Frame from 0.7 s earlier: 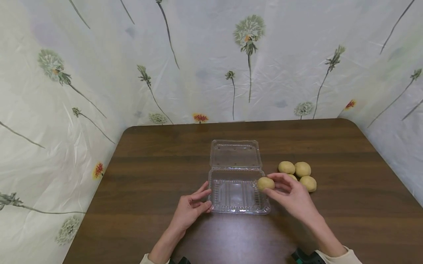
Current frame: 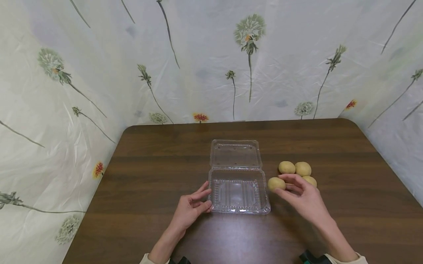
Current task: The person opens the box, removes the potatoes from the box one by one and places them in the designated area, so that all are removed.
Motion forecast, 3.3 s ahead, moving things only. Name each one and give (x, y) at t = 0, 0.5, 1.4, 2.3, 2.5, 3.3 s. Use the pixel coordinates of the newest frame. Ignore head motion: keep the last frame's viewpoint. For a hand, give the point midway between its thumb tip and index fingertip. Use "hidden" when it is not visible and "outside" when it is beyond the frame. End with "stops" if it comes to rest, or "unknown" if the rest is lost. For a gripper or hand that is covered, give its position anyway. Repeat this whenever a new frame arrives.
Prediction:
yellow potato: (276, 185) (279, 188) (286, 194) (292, 198) (294, 198) (298, 196)
right hand: (282, 181) (285, 184) (292, 190) (297, 194) (299, 194) (305, 192)

